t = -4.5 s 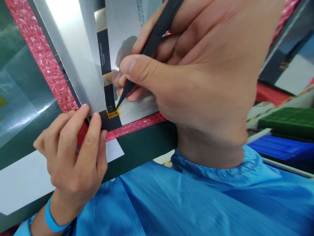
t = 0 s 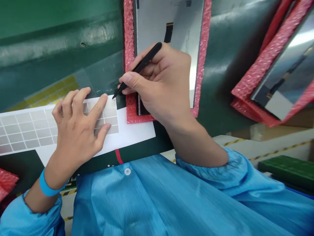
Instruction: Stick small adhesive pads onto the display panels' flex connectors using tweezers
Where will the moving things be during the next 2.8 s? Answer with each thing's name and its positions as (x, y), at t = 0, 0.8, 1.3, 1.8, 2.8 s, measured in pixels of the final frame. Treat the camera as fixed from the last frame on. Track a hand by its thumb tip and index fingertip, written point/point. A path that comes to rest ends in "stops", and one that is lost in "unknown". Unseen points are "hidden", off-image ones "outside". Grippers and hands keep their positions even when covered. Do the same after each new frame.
black tweezers: (138, 69) (220, 55) (205, 56) (204, 55) (215, 55)
small grey adhesive pad: (111, 103) (164, 94) (155, 100) (154, 100) (145, 106)
left hand: (106, 125)/(106, 98) (116, 119)/(122, 101) (140, 114)/(144, 99) (141, 115)/(146, 99) (141, 116)/(148, 101)
right hand: (112, 79)/(135, 75) (206, 50)/(210, 54) (183, 52)/(195, 62) (177, 55)/(195, 62) (190, 54)/(209, 58)

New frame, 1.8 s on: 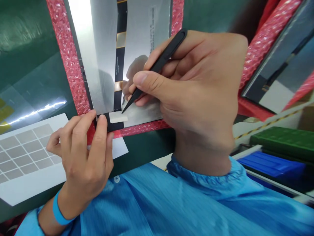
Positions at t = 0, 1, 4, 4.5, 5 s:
black tweezers: (156, 69) (175, 64) (152, 46) (207, 35) hidden
display panel on pink bubble wrap: hidden hidden hidden (169, 31) (122, 90)
left hand: (106, 136)/(105, 120) (108, 135)/(112, 118) unknown
right hand: (118, 73)/(149, 75) (146, 62)/(167, 68) outside/(148, 32) (193, 79)/(197, 82) unknown

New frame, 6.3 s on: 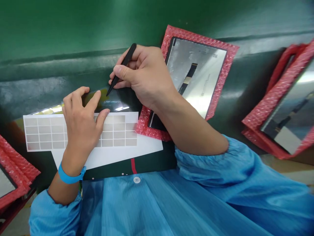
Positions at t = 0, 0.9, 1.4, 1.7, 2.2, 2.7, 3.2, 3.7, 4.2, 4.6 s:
black tweezers: (122, 68) (119, 68) (197, 50) (219, 95) (229, 93) (230, 92) (241, 96) (234, 100) (155, 108) (148, 106)
small yellow tape piece: hidden hidden (148, 89) (180, 112) (195, 108) (198, 107) (177, 113) (173, 119) hidden hidden
left hand: (104, 109)/(102, 93) (106, 109)/(102, 93) (104, 106)/(97, 90) (156, 123)/(166, 110) (159, 126)/(170, 112) (160, 128)/(175, 115) (164, 132)/(176, 116) (127, 138)/(130, 118) (116, 140)/(113, 119) (117, 140)/(112, 119)
right hand: (110, 68)/(119, 68) (101, 80)/(114, 72) (187, 37)/(186, 52) (213, 83)/(215, 91) (217, 83)/(218, 94) (213, 84)/(217, 95) (225, 86)/(236, 96) (214, 94)/(232, 100) (142, 108)/(152, 108) (130, 112)/(143, 105)

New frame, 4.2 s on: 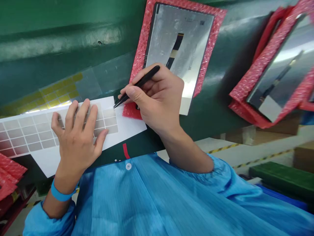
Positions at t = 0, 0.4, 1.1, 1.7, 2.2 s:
black tweezers: (137, 86) (130, 86) (200, 71) (201, 65) (200, 67)
small grey adhesive pad: (109, 113) (110, 113) (155, 99) (150, 101) (147, 103)
left hand: (104, 129)/(99, 107) (105, 129)/(98, 107) (144, 104)/(148, 94) (140, 109)/(150, 92) (140, 110)/(150, 96)
right hand: (122, 87)/(135, 88) (111, 94)/(127, 86) (189, 60)/(196, 67) (184, 62)/(193, 65) (182, 63)/(193, 65)

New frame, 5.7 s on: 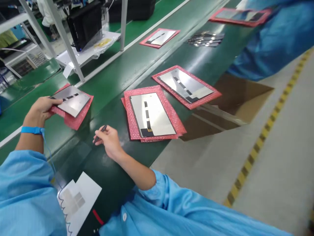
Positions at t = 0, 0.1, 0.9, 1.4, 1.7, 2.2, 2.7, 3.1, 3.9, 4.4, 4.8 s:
black tweezers: (100, 133) (105, 133) (60, 177) (58, 181) (60, 180) (58, 177) (98, 163) (99, 161) (102, 159) (103, 156) (93, 169)
display panel on pink bubble wrap: (71, 102) (73, 107) (92, 158) stops
small yellow tape piece: hidden hidden hidden hidden hidden (53, 199) (93, 182) (96, 179) (99, 177) (101, 180) (97, 191)
right hand: (94, 130)/(99, 132) (104, 129)/(109, 130) (53, 182)/(60, 176) (49, 187)/(61, 177) (53, 184)/(60, 179) (50, 180)/(60, 173) (90, 168)/(99, 159) (92, 167)/(102, 160) (96, 163)/(102, 161) (97, 157)/(103, 157) (86, 173)/(93, 169)

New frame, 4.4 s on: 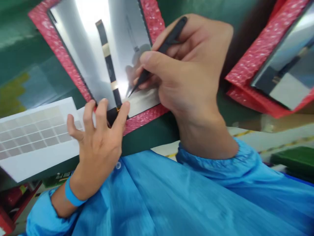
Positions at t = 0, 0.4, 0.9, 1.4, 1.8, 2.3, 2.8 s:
black tweezers: (158, 56) (130, 74) (77, 106) (72, 108) (141, 65) (136, 64) (138, 64)
small yellow tape piece: (119, 109) (109, 125) hidden hidden hidden hidden hidden
small grey adhesive pad: hidden hidden (78, 128) (77, 128) (120, 109) (122, 111) (123, 113)
left hand: (118, 127)/(130, 106) (79, 140)/(73, 124) (81, 138)/(71, 118) (82, 137)/(70, 116) (78, 135)/(74, 117) (116, 127)/(112, 114) (115, 127)/(114, 113)
right hand: (133, 56)/(158, 60) (99, 78)/(125, 76) (55, 115)/(83, 98) (43, 118)/(78, 101) (110, 69)/(137, 61) (103, 77)/(138, 67) (106, 76)/(140, 67)

